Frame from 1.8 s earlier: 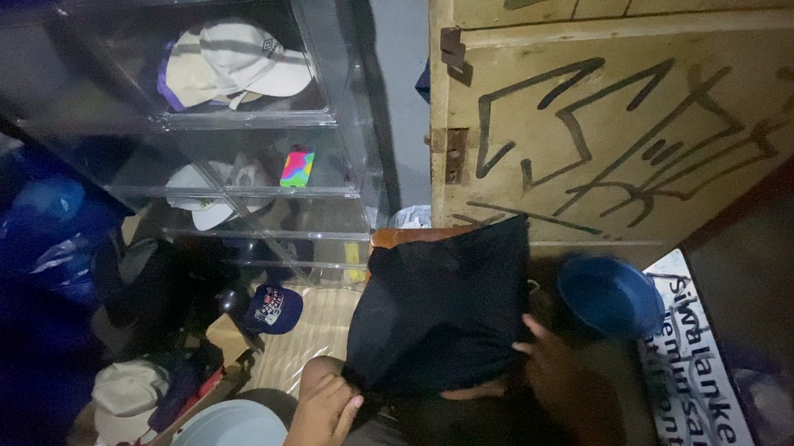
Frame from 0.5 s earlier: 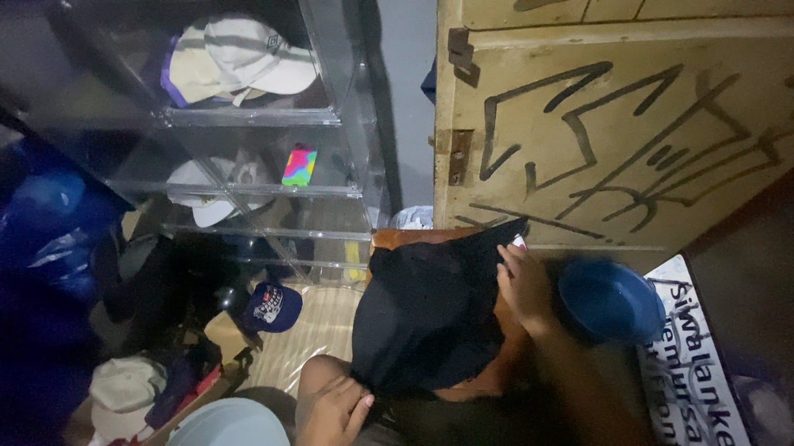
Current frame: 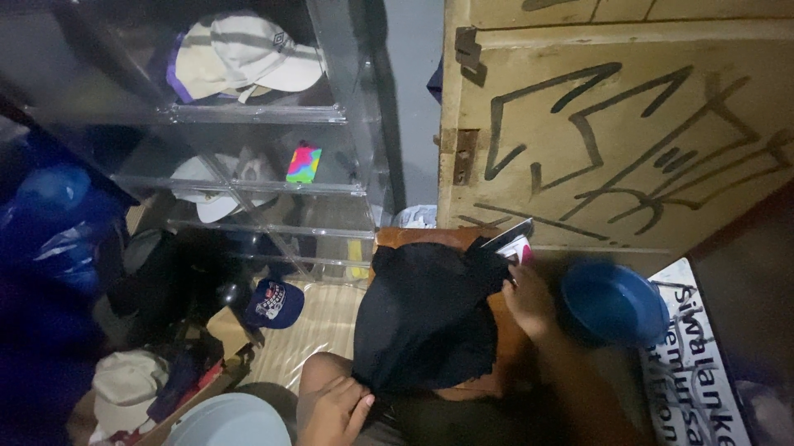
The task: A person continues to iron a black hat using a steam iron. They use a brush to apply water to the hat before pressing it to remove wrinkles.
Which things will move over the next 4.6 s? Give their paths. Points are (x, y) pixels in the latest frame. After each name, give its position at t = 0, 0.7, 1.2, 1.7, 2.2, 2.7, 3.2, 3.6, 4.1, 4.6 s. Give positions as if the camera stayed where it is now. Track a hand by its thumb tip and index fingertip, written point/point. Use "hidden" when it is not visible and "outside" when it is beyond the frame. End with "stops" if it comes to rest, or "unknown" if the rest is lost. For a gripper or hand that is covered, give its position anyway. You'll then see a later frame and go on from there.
black cloth draped over a hat: (427, 315) (427, 310) (434, 310) (432, 308) (435, 307) (430, 298) (426, 304) (422, 305) (424, 296) (419, 286)
left hand: (371, 397)/(367, 401) (390, 364)/(384, 350) (368, 298)/(376, 300) (366, 316)/(365, 314) (386, 257)/(388, 259) (377, 239)/(380, 248) (361, 266)/(363, 271) (379, 349)/(383, 339) (386, 348)/(391, 336) (385, 359)/(387, 338)
right hand: (506, 280)/(509, 267) (488, 343)/(485, 341) (509, 364)/(512, 341) (511, 361)/(510, 346) (494, 279)/(488, 281) (482, 253)/(483, 268) (500, 282)/(493, 287) (480, 346)/(486, 337) (490, 363)/(492, 330) (471, 347)/(494, 326)

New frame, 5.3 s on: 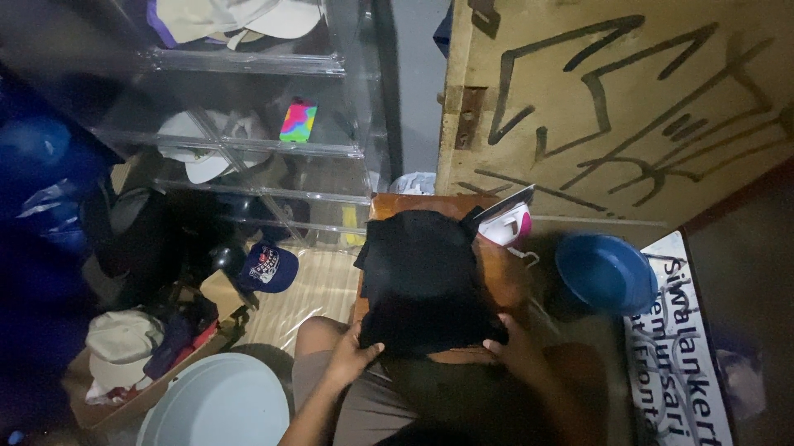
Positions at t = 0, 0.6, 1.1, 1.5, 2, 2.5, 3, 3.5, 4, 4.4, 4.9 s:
black cloth draped over a hat: (424, 285) (425, 286) (424, 291) (425, 290) (423, 288) (422, 275) (427, 289) (441, 290) (441, 288) (442, 288) (435, 288)
white and pink iron: (505, 221) (505, 221) (505, 221) (505, 221) (505, 221) (505, 221) (505, 221) (505, 221) (507, 225) (539, 258) (499, 344)
left hand: (381, 344)/(380, 325) (366, 282)/(375, 289) (357, 284)/(363, 282) (362, 284)/(371, 284) (343, 256)/(331, 240) (397, 220)/(396, 206) (440, 281)/(419, 243) (451, 286)/(427, 243) (450, 284)/(426, 238) (451, 279)/(428, 234) (445, 280)/(430, 232)
right hand: (486, 341)/(499, 315) (485, 274)/(488, 275) (482, 264)/(484, 269) (478, 254)/(479, 264) (525, 317)/(527, 301) (427, 320)/(458, 278) (454, 271)/(461, 242) (536, 255)/(547, 246) (512, 238)/(525, 235) (560, 249)/(563, 242) (518, 313)/(504, 313)

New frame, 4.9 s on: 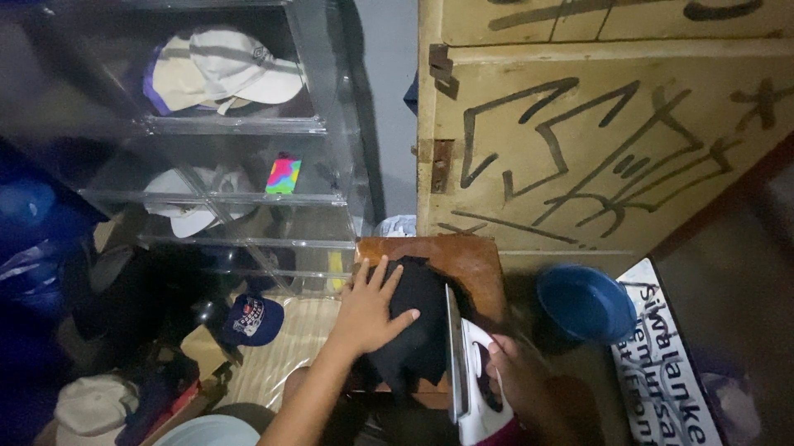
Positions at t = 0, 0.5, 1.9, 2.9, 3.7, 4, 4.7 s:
white and pink iron: (476, 374) (478, 386) (476, 399) (474, 340) (468, 347) (463, 407) (469, 406)
right hand: (494, 342)/(481, 343) (496, 358)/(492, 355) (499, 375)/(495, 375) (495, 320)/(489, 335) (492, 328)/(489, 326) (491, 379)/(486, 374) (495, 377)/(490, 373)

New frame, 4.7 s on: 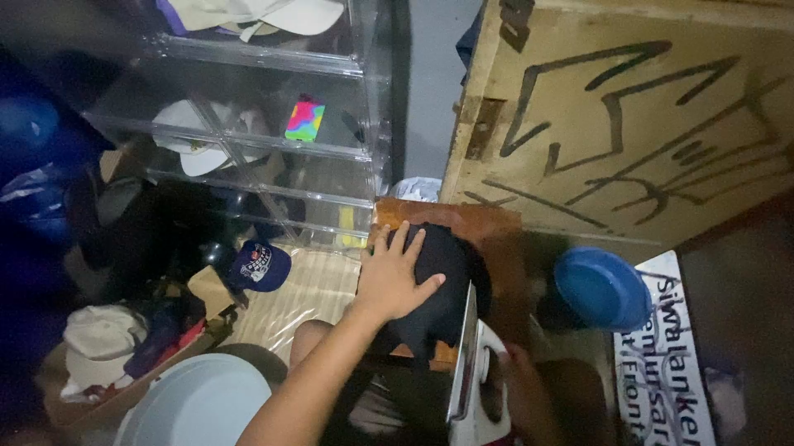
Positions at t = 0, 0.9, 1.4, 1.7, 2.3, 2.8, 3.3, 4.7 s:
black cloth draped over a hat: (426, 287) (430, 307) (426, 322) (429, 321) (431, 321) (427, 319) stops
white and pink iron: (479, 378) (501, 353) (494, 381) (506, 382) (496, 383) (495, 373) (506, 335) (505, 333)
left hand: (443, 276)/(421, 230) (447, 295)/(446, 246) (443, 279)/(446, 246) (451, 292)/(435, 250) (453, 294)/(436, 248) (451, 294)/(435, 248) (450, 294)/(433, 248) (448, 288)/(432, 246)
right hand: (505, 351)/(499, 345) (525, 328)/(514, 327) (523, 367)/(512, 361) (538, 365)/(533, 391) (523, 364)/(511, 361) (513, 365)/(510, 351) (531, 315)/(520, 313) (525, 306)/(516, 324)

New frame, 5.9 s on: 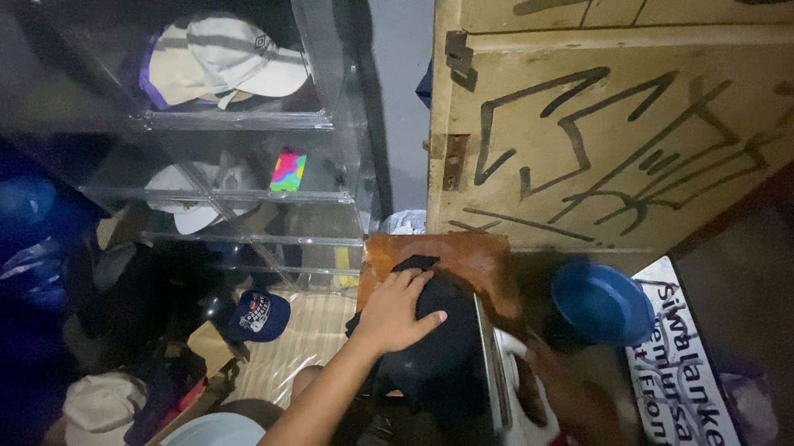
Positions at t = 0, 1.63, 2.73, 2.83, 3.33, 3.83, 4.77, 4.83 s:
black cloth draped over a hat: (424, 334) (436, 315) (449, 299) (447, 300) (446, 314) (442, 336) stops
white and pink iron: (511, 378) (501, 317) (501, 309) (501, 308) (508, 335) (523, 337) (490, 325) (493, 336)
left hand: (444, 315)/(432, 273) (449, 309)/(435, 266) (457, 311)/(451, 266) (456, 311)/(451, 266) (459, 314)/(446, 268) (463, 316)/(449, 271) (433, 287)/(429, 264) (435, 288)/(429, 264)
right hand: (529, 350)/(512, 344) (523, 312)/(516, 331) unknown

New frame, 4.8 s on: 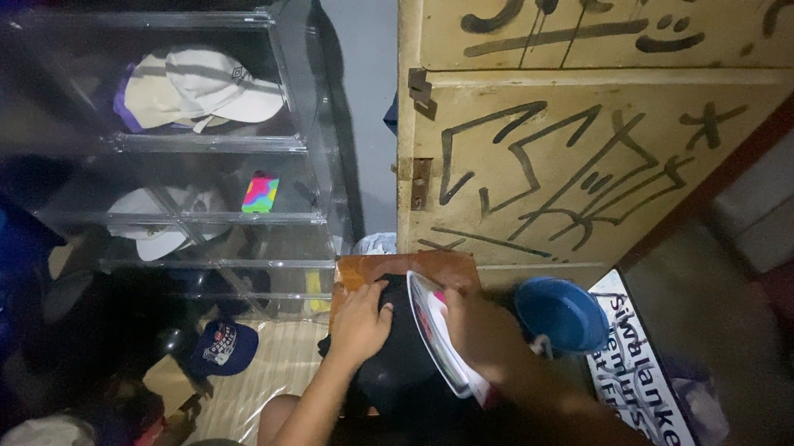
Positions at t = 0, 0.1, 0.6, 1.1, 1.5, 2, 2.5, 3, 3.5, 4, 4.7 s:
white and pink iron: (444, 337) (447, 347) (438, 330) (442, 360) (437, 344) (437, 341) (451, 366) (430, 331) (451, 350) (451, 349) (461, 357)
left hand: (390, 304)/(387, 283) (392, 305)/(387, 283) (395, 307)/(389, 290) (395, 308)/(389, 291) (393, 305)/(386, 290) (394, 303)/(390, 289) (394, 301)/(388, 289) (392, 301)/(386, 289) (392, 301)/(386, 290) (393, 300)/(387, 289) (382, 340)/(365, 314)
right hand: (443, 313)/(452, 312) (447, 327)/(455, 313) (436, 301)/(443, 302) (445, 341)/(452, 327) (436, 324)/(444, 312) (441, 312)/(445, 313) (453, 349)/(456, 328) (432, 303)/(441, 304) (446, 329)/(454, 311) (446, 328)/(451, 308) (468, 341)/(468, 324)

